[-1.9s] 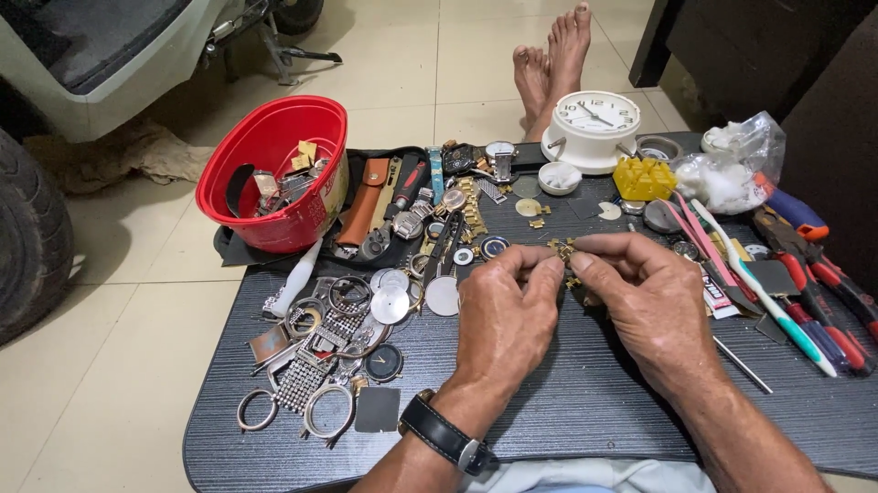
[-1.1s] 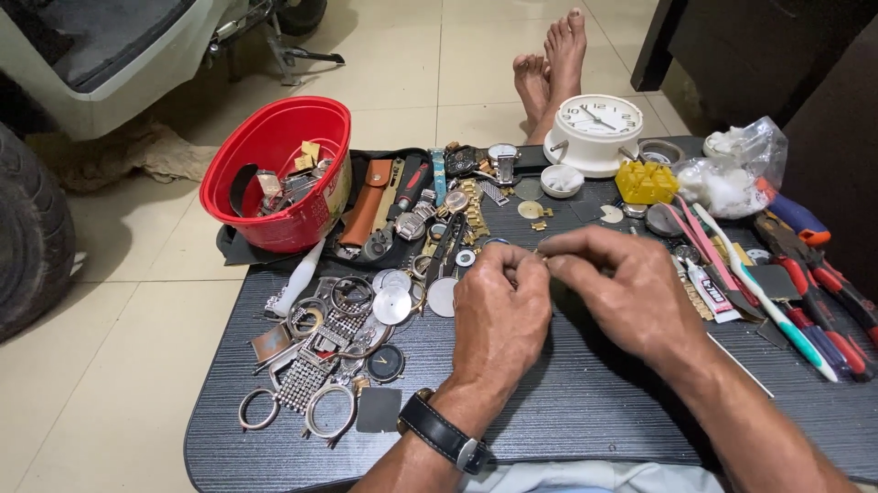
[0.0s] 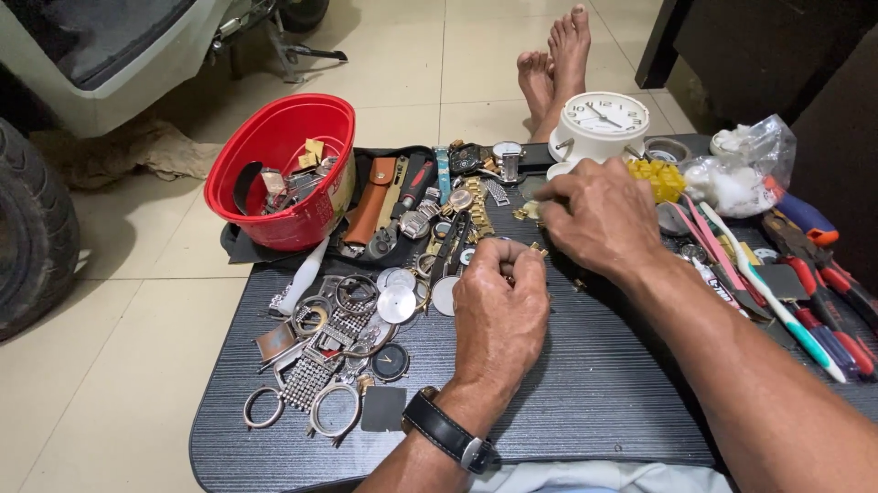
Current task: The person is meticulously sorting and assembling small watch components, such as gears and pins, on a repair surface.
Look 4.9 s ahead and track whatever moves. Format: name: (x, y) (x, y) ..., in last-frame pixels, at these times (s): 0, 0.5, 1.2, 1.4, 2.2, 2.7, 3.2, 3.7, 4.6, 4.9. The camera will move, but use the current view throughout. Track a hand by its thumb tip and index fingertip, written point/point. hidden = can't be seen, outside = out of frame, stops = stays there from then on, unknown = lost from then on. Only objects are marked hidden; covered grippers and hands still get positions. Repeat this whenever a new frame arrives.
right hand: (555, 205)/(544, 200) (531, 222)/(532, 218) (611, 263)/(608, 252) (606, 274)/(605, 255) (579, 301)/(563, 286) (571, 290)/(574, 285) (574, 292)/(573, 277) (578, 282)/(592, 269) (601, 225)/(583, 209) (605, 217)/(597, 201)

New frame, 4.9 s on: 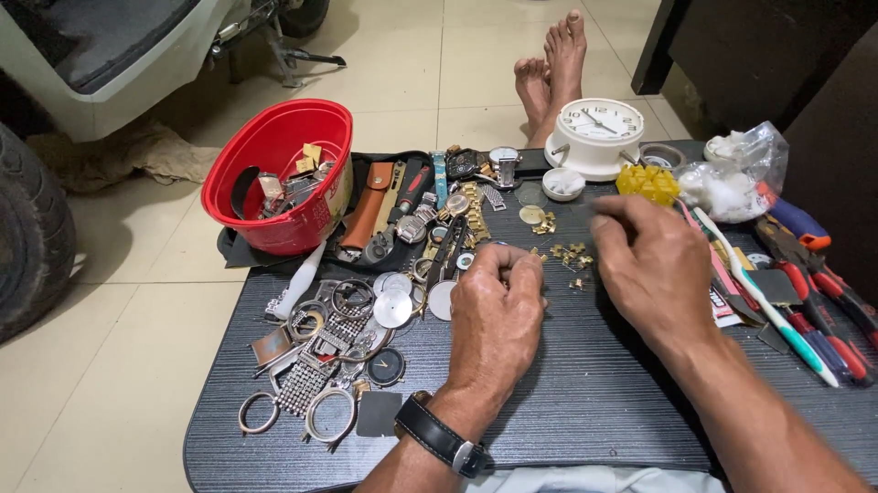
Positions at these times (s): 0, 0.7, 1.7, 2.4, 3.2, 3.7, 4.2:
gold metal watch band: (536, 255) (564, 266) (560, 269) (564, 278) (537, 261) (555, 270) (553, 276)
left hand: (524, 265)/(536, 269) (552, 272)/(555, 272) (543, 278)/(555, 273) (542, 278)/(552, 281) (528, 263)/(535, 269) (532, 266)/(546, 273) (534, 269)/(552, 273)
right hand: (597, 223)/(589, 207) (577, 268)/(568, 267) (571, 275)/(572, 259) (575, 280)/(569, 261) (600, 280)/(598, 271) (567, 271)/(556, 273) (571, 275)/(563, 292)

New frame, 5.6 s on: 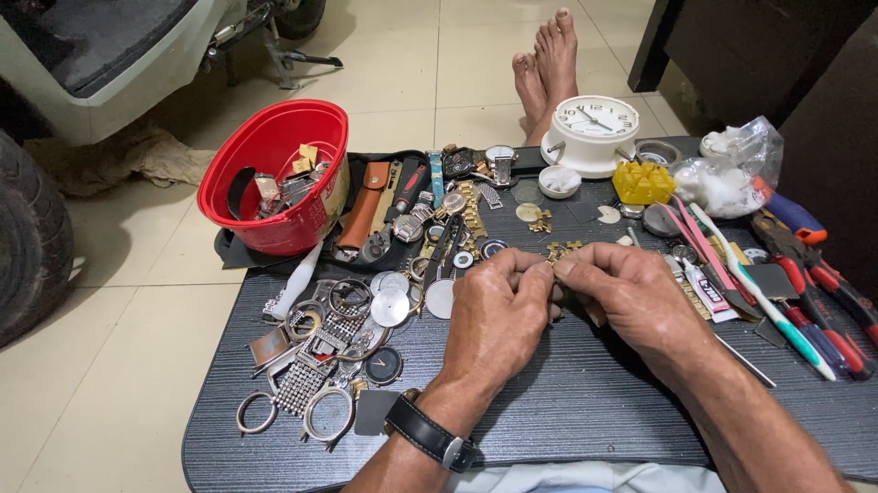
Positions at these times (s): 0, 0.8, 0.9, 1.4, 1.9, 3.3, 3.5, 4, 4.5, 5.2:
small gold band link: hidden hidden hidden (573, 256) (619, 243) (584, 249) (573, 251) (559, 254) (555, 260) hidden
right hand: (562, 271)/(560, 282) (567, 276)/(562, 262) (563, 270)/(557, 262) (586, 251)/(574, 242) (643, 235)/(615, 226) (602, 252)/(592, 231) (592, 255)/(586, 236) (575, 262)/(567, 247) (568, 278)/(561, 259) (570, 276)/(570, 253)

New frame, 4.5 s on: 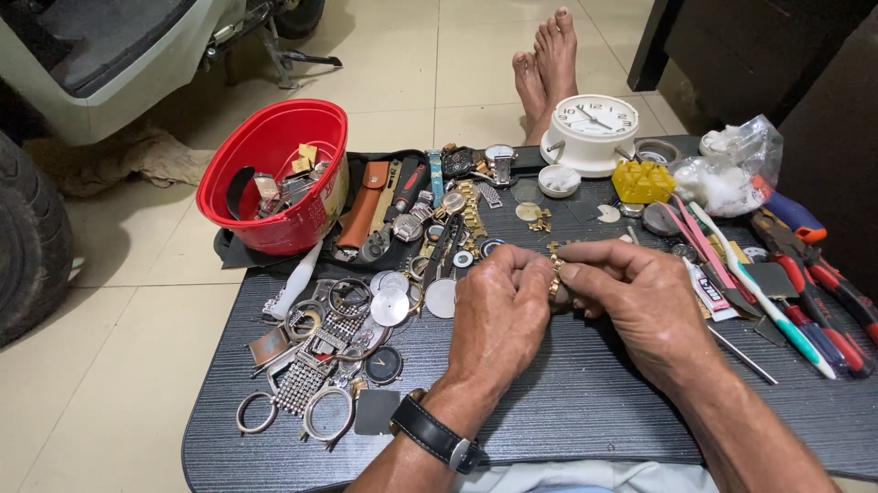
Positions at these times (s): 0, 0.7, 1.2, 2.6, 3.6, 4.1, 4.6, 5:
left hand: (543, 268)/(545, 273) (548, 266)/(550, 277) (539, 271)/(545, 278) (533, 265)/(537, 268) (523, 262)/(535, 269) stops
right hand: (569, 278)/(562, 259) (571, 276)/(570, 253) (561, 285)/(556, 266) (588, 276)/(583, 260) (581, 269)/(575, 277) (581, 259)/(581, 255) (585, 266)/(583, 248) (570, 270)/(576, 250)

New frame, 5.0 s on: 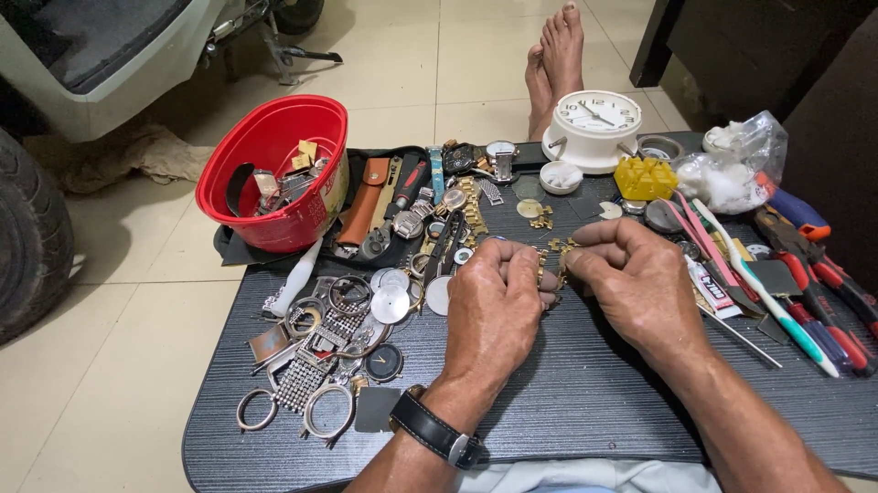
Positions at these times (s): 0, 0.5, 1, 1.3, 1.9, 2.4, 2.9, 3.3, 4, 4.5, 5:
right hand: (571, 263)/(577, 243) (584, 268)/(577, 253) (582, 270)/(572, 268) (580, 265)/(579, 276) (585, 275)/(577, 275) (586, 270)/(586, 271) (603, 265)/(600, 259) (590, 285)/(582, 264) (587, 283)/(591, 274) (575, 269)/(560, 250) (568, 276)/(574, 242)

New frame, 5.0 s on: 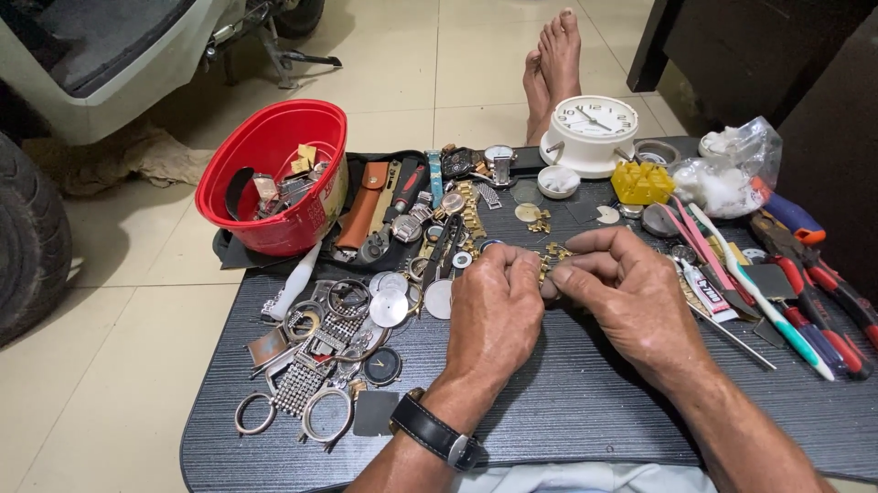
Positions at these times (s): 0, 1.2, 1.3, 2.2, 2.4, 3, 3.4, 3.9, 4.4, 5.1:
gold metal watch band: (543, 268) (544, 266) (544, 266) (536, 268) (538, 266) (540, 268) (542, 268) (543, 266) (548, 265) (565, 286)
small hammer with thin steel handle: (734, 338) (734, 338) (734, 338) (734, 338) (734, 338) (734, 338) (734, 338) (734, 338) (734, 338) (642, 264)
left hand: (530, 261)/(534, 273) (531, 263)/(538, 271) (532, 262)/(538, 269) (514, 253)/(529, 259) (513, 253)/(527, 261) (518, 256)/(530, 265) (523, 259)/(535, 267) (522, 260)/(538, 272) (523, 265)/(549, 276) (562, 290)/(559, 291)
right hand: (564, 281)/(570, 248) (572, 269)/(556, 244) (578, 268)/(560, 248) (544, 279)/(550, 266) (549, 270)/(551, 264) (550, 269)/(550, 268) (550, 272)/(549, 269) (556, 276)/(555, 264) (555, 277)/(551, 255) (636, 271)/(656, 274)

